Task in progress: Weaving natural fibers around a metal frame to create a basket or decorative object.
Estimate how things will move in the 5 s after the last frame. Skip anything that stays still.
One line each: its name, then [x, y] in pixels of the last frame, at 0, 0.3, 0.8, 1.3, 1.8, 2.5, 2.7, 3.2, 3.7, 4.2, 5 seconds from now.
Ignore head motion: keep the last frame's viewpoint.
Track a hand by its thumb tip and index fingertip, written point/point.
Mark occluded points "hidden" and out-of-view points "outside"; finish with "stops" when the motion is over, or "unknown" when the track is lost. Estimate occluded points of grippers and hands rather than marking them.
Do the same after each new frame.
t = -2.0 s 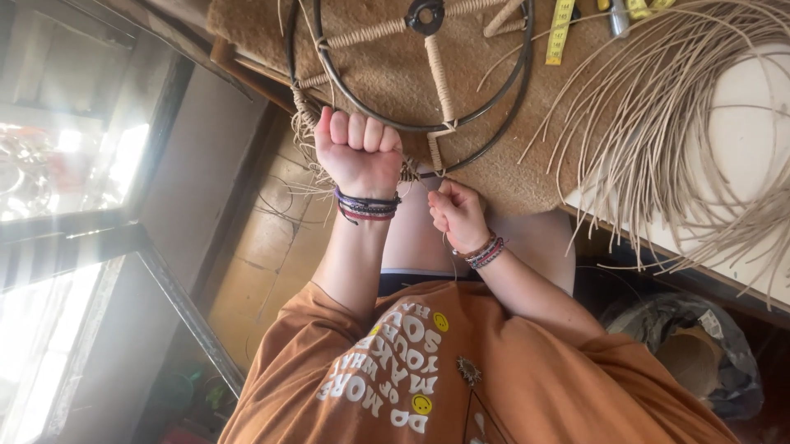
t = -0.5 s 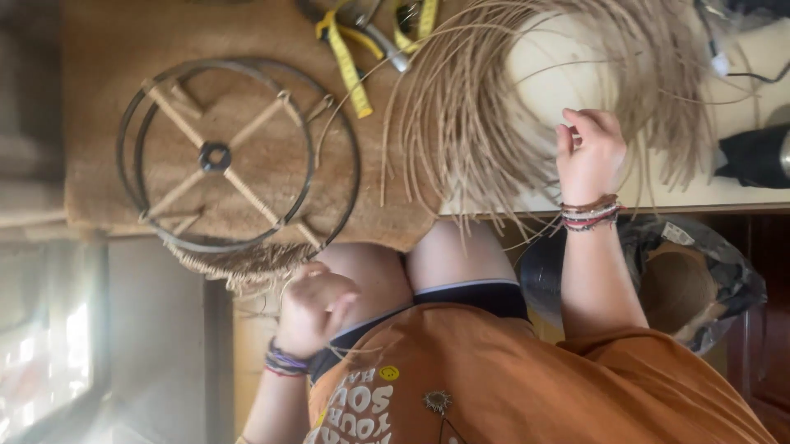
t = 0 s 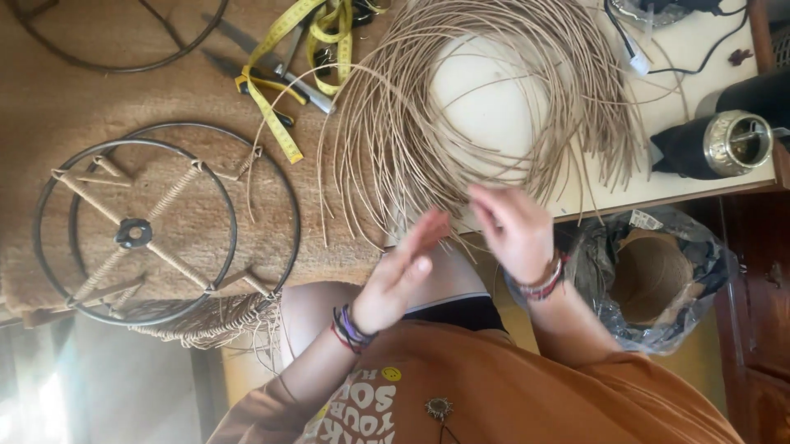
thin tan fiber strand: [393, 89] [400, 270] [401, 289] [363, 273] [358, 319] [376, 346] [368, 354] [357, 346] [361, 360] [355, 345] [301, 357]
left hand: [424, 258]/[434, 208] [346, 214]/[375, 197] [386, 330]/[399, 343] [306, 308]/[344, 319] [374, 289]/[392, 294] [355, 336]/[362, 299] [347, 319]/[370, 303] [346, 329]/[367, 316] [350, 366]/[339, 370] [366, 353]/[335, 311] [269, 375]/[274, 378]
right hand: [477, 201]/[469, 189] [471, 298]/[449, 315] [403, 267]/[378, 274] [380, 312]/[382, 335] [367, 327]/[353, 297] [361, 327]/[370, 348] [370, 343]/[395, 366] [364, 338]/[359, 365] [379, 349]/[388, 357] [360, 335]/[360, 338] [333, 337]/[342, 341]

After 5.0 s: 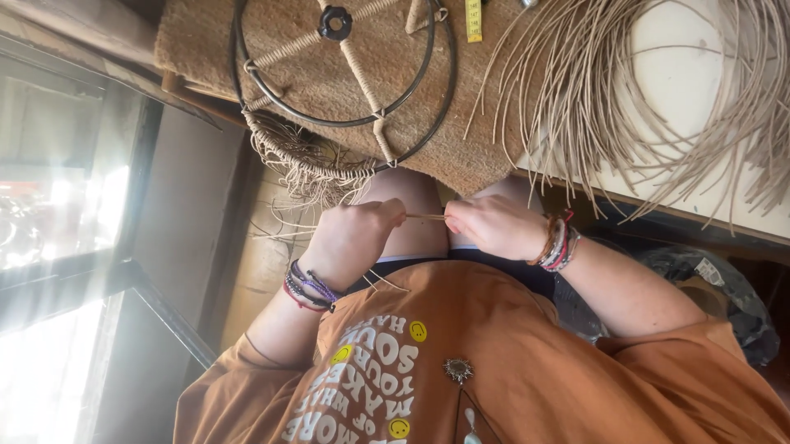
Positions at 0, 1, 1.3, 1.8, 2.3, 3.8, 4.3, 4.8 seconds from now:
thin tan fiber strand: [422, 217] [379, 177] [379, 181] [389, 184] [379, 183] [381, 187] [348, 186] hidden
left hand: [395, 215]/[395, 221] [392, 201]/[378, 174] [394, 189]/[385, 180] [398, 207]/[397, 205] [294, 137]/[329, 117] [400, 213]/[399, 237] [334, 226]/[326, 222] [388, 162]/[369, 155]
right hand: [455, 216]/[457, 226] [382, 159]/[386, 161] [385, 157]/[388, 156] [414, 208]/[399, 194] [408, 188]/[399, 191] [383, 172]/[378, 180] [414, 186]/[404, 179] [385, 172]/[374, 142]

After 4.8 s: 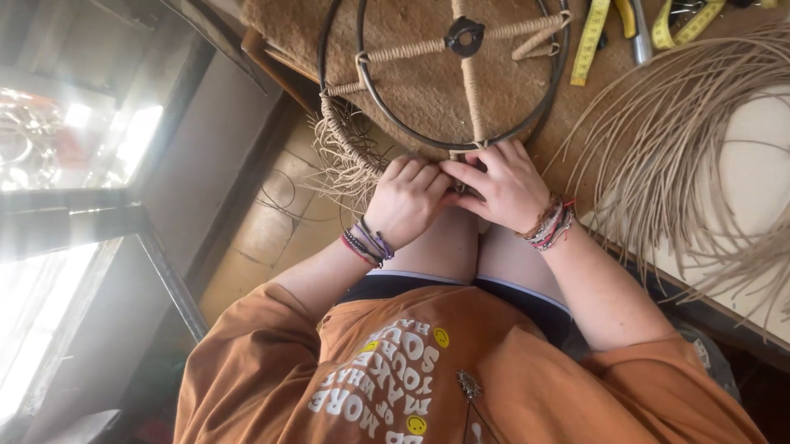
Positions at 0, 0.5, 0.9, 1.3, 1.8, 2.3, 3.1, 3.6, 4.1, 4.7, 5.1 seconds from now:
round metal frame with woven fiber: [459, 49] [467, 50] [470, 47] [468, 44] [466, 49] [471, 45] [472, 42] [481, 42] [481, 49] [481, 51] [478, 58]
left hand: [463, 192]/[444, 179] [422, 204]/[402, 171] [404, 201]/[408, 157] [413, 183]/[403, 166] [456, 186]/[441, 179] [439, 181]/[433, 167] [448, 171]/[436, 167] [431, 158]/[446, 143] [372, 180]/[343, 147] [322, 127]/[320, 119] [325, 83]/[325, 80]
right hand: [447, 197]/[446, 165] [446, 195]/[460, 181] [445, 192]/[453, 180] [448, 186]/[451, 176] [444, 191]/[445, 161] [449, 185]/[453, 176] [450, 182]/[465, 174] [450, 186]/[465, 176] [445, 187]/[461, 182] [449, 188]/[448, 173] [443, 177]/[447, 169]

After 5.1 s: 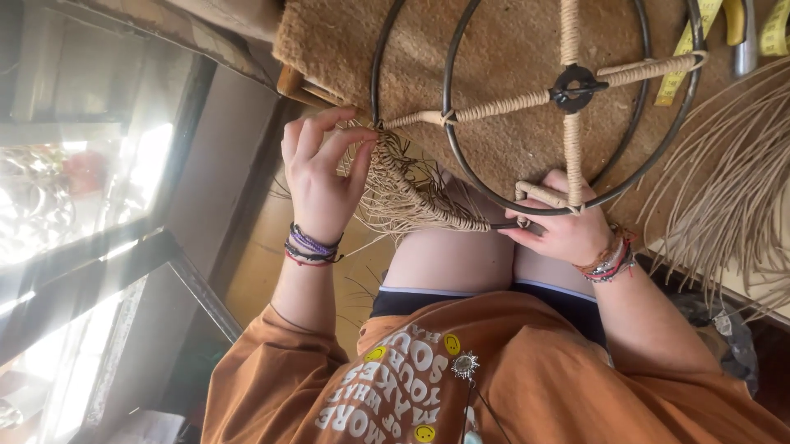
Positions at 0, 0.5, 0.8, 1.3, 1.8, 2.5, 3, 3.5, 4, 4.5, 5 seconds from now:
left hand: [372, 137]/[374, 137] [375, 131]/[365, 136] [376, 130]/[367, 138] [381, 137]/[369, 146] [385, 147]/[374, 156] [385, 156]/[377, 167] [388, 160]/[378, 171] [391, 167]/[381, 178] [401, 179]/[389, 187] [402, 181]/[391, 191] [407, 185]/[397, 195]

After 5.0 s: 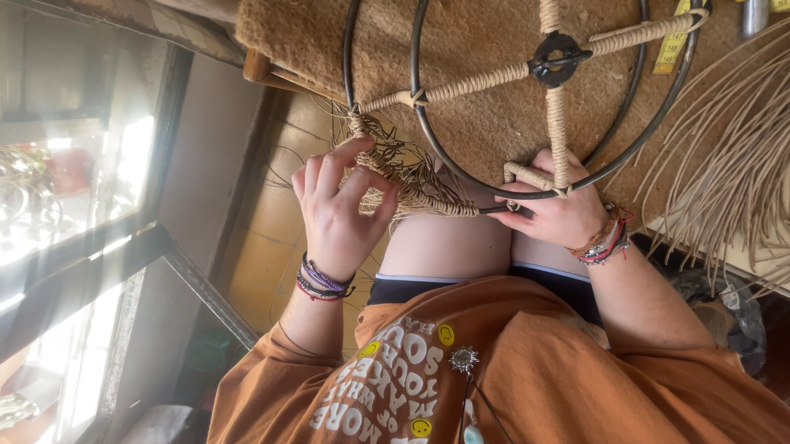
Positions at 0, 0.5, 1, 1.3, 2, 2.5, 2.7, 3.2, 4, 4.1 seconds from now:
left hand: [395, 178]/[384, 190] [406, 186]/[395, 199] [413, 189]/[402, 200] [413, 189]/[404, 197] [421, 202]/[410, 175] [430, 208]/[420, 180] [433, 208]/[424, 180] [442, 212]/[433, 186] [452, 216]/[445, 188] [453, 215]/[447, 189]

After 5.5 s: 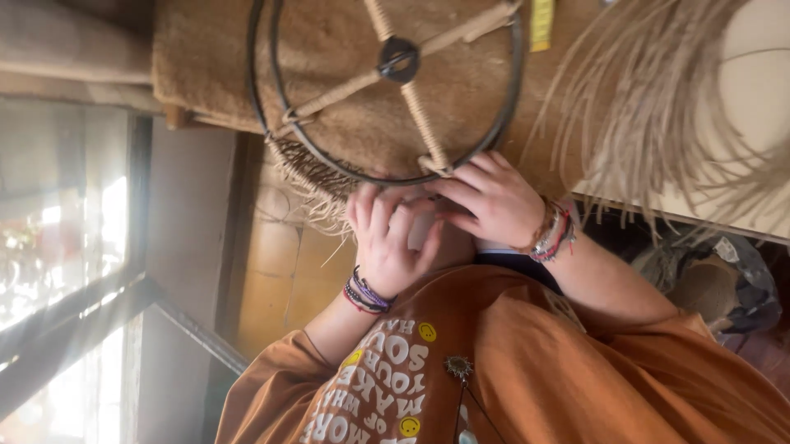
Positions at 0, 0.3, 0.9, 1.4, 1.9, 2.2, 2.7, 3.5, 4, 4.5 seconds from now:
thin tan fiber strand: hidden hidden [614, 173] [607, 206] [588, 296] [590, 363] [570, 368] [643, 338] [567, 244] [541, 262]
left hand: [445, 220]/[434, 204] [534, 207]/[535, 192] [582, 223]/[580, 238] [576, 104]/[596, 120] [584, 185]/[611, 164] [602, 194]/[614, 178] [618, 95]/[619, 123] [581, 132]/[615, 170] [487, 126]/[523, 137] [402, 204]/[437, 229]
right hand: [429, 211]/[428, 184] [570, 183]/[575, 157] [627, 146]/[648, 120] [664, 178]/[637, 200] [681, 172]/[653, 187] [612, 215]/[600, 243] [642, 259]/[622, 279] [633, 235]/[613, 249] [602, 307]/[590, 317] [587, 279]/[578, 292]

